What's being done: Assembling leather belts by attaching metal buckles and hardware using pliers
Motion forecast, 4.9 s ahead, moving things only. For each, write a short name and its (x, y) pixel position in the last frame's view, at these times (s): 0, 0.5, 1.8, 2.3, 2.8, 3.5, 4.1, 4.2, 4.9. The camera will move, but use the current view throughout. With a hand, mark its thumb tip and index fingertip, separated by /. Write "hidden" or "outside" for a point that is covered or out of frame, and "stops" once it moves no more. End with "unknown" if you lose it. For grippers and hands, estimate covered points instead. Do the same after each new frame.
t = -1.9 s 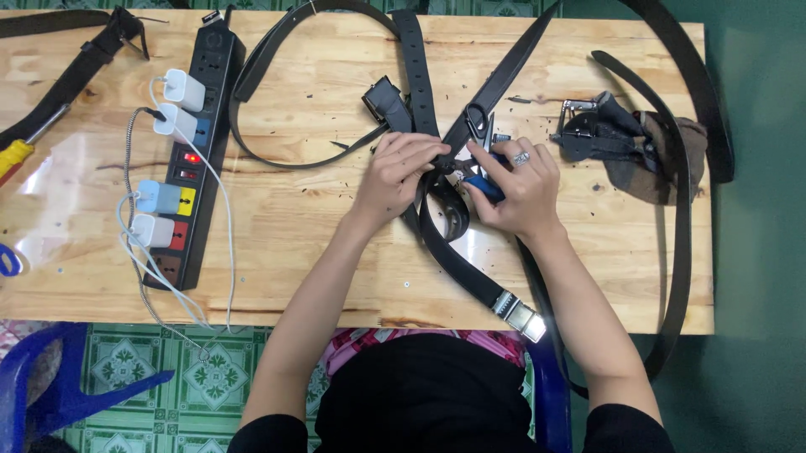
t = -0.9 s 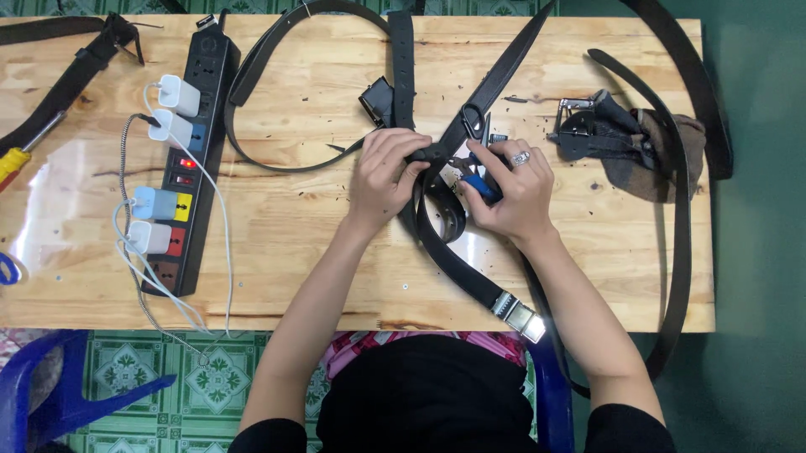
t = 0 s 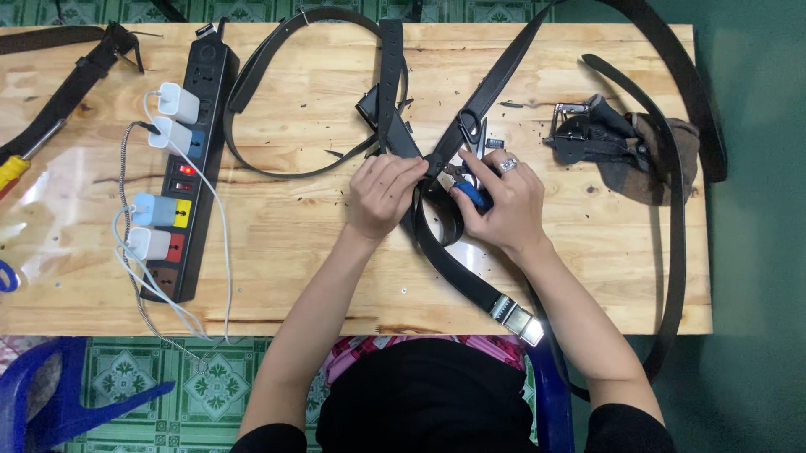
black leather belt with punched holes and pin buckle: (388, 117) (385, 118) (385, 117) (396, 117) (411, 114) stops
left hand: (424, 167)/(428, 164) (425, 168)/(427, 159) (420, 166)/(431, 158) (421, 164)/(437, 154) stops

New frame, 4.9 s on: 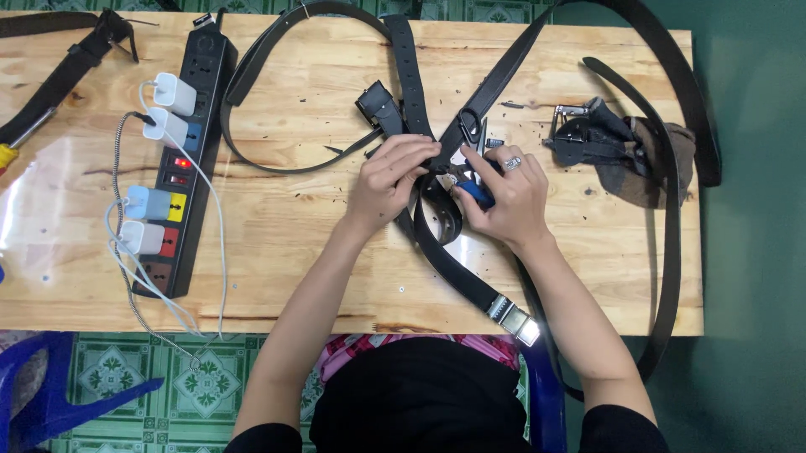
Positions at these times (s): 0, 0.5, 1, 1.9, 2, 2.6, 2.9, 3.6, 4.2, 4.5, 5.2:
black leather belt with punched holes and pin buckle: (416, 109) (416, 109) (410, 109) (397, 111) (396, 109) (394, 110) (393, 113) (391, 110) (391, 111) (405, 111) (422, 112)
left hand: (430, 163)/(441, 151) (429, 162)/(439, 146) (429, 162)/(437, 148) (434, 166)/(431, 153) (432, 166)/(431, 152) (433, 167)/(431, 156) (434, 170)/(431, 155) (424, 163)/(429, 159) (427, 166)/(433, 157) (423, 156)/(425, 131) (430, 171)/(432, 122)
right hand: (455, 184)/(462, 149) (458, 186)/(468, 150) (454, 181)/(465, 147) (449, 187)/(458, 154) (449, 185)/(458, 152) (455, 193)/(459, 164) (457, 180)/(468, 146) (450, 193)/(455, 161) (459, 194)/(461, 166) (458, 184)/(466, 154) (456, 182)/(466, 147)

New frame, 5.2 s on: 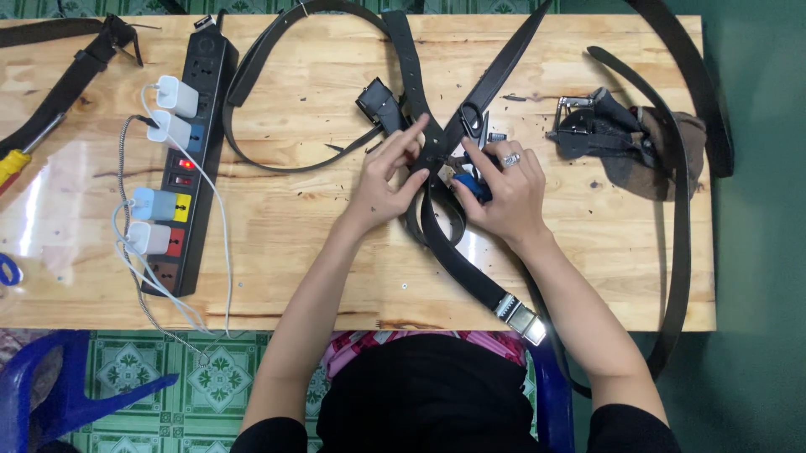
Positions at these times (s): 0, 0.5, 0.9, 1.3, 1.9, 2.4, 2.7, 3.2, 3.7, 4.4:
black leather belt with punched holes and pin buckle: (418, 107) (408, 106) (400, 104) (394, 104) (396, 105) (395, 104) (394, 105) (406, 106) stops
left hand: (428, 166)/(428, 117) (426, 165)/(428, 141) (432, 165)/(421, 151) (421, 155)/(422, 153) (419, 154)/(426, 148) (416, 152)/(424, 148) (418, 154)/(427, 148) (429, 161)/(431, 136) stops

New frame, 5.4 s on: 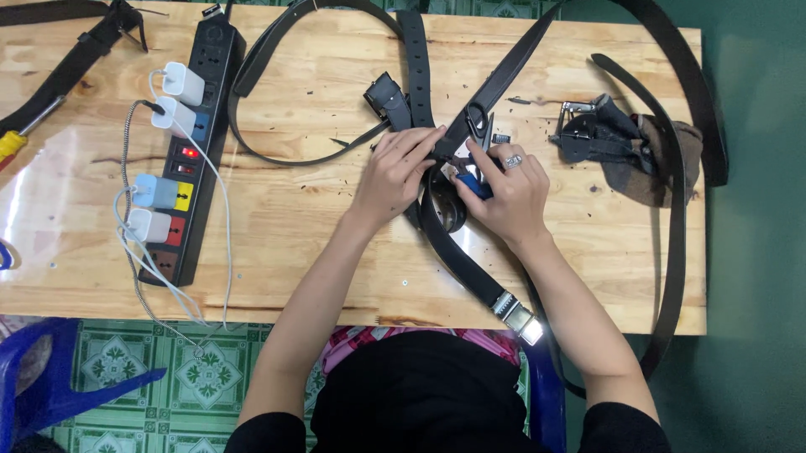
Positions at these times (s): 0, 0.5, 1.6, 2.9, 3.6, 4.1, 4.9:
black leather belt with punched holes and pin buckle: (422, 104) (424, 105) (426, 104) (420, 104) (419, 106) (417, 110) (444, 105)
left hand: (435, 156)/(445, 129) (436, 158)/(446, 130) (435, 157)/(447, 132) (441, 159)/(444, 136) (416, 172)/(431, 135) (420, 151)/(408, 106) (433, 158)/(433, 131)

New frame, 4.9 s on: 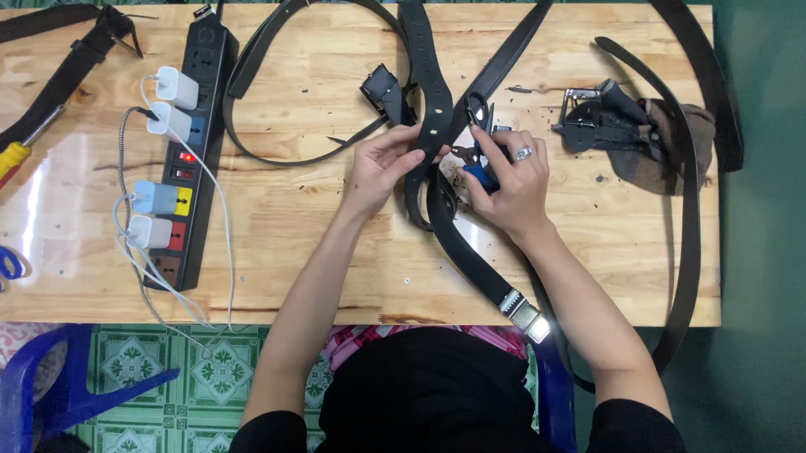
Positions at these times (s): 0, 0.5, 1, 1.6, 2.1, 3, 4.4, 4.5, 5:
left hand: (428, 154)/(427, 125) (442, 179)/(441, 151) (439, 179)/(437, 153) (442, 182)/(439, 151) (442, 184)/(436, 151) (439, 175)/(436, 147) (421, 157)/(423, 144) (421, 161)/(425, 148) (422, 167)/(426, 158)
right hand: (458, 168)/(472, 129) (455, 170)/(474, 130) (458, 167)/(473, 137) (457, 168)/(476, 129) (456, 170)/(475, 135) (453, 167)/(472, 136) (453, 173)/(465, 134) (456, 175)/(463, 134) (452, 176)/(457, 143)

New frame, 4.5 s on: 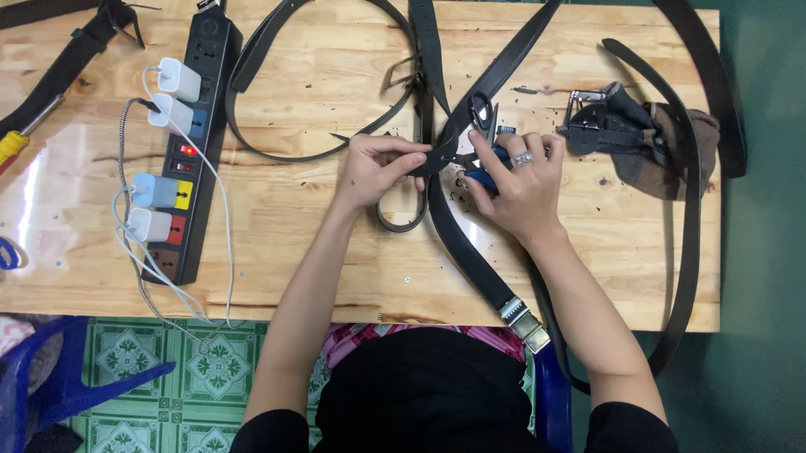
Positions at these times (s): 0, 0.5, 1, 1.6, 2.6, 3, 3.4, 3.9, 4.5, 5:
left hand: (426, 159)/(430, 146) (426, 165)/(431, 156) (426, 165)/(430, 157) (424, 163)/(428, 156) (425, 168)/(430, 162) (424, 166)/(428, 162) (421, 160)/(425, 153) (424, 165)/(428, 160) stops
right hand: (461, 174)/(469, 132) (457, 174)/(463, 141) (455, 178)/(463, 150) (452, 176)/(460, 143) (452, 179)/(459, 149) (453, 181)/(462, 154) (447, 178)/(460, 147) stops

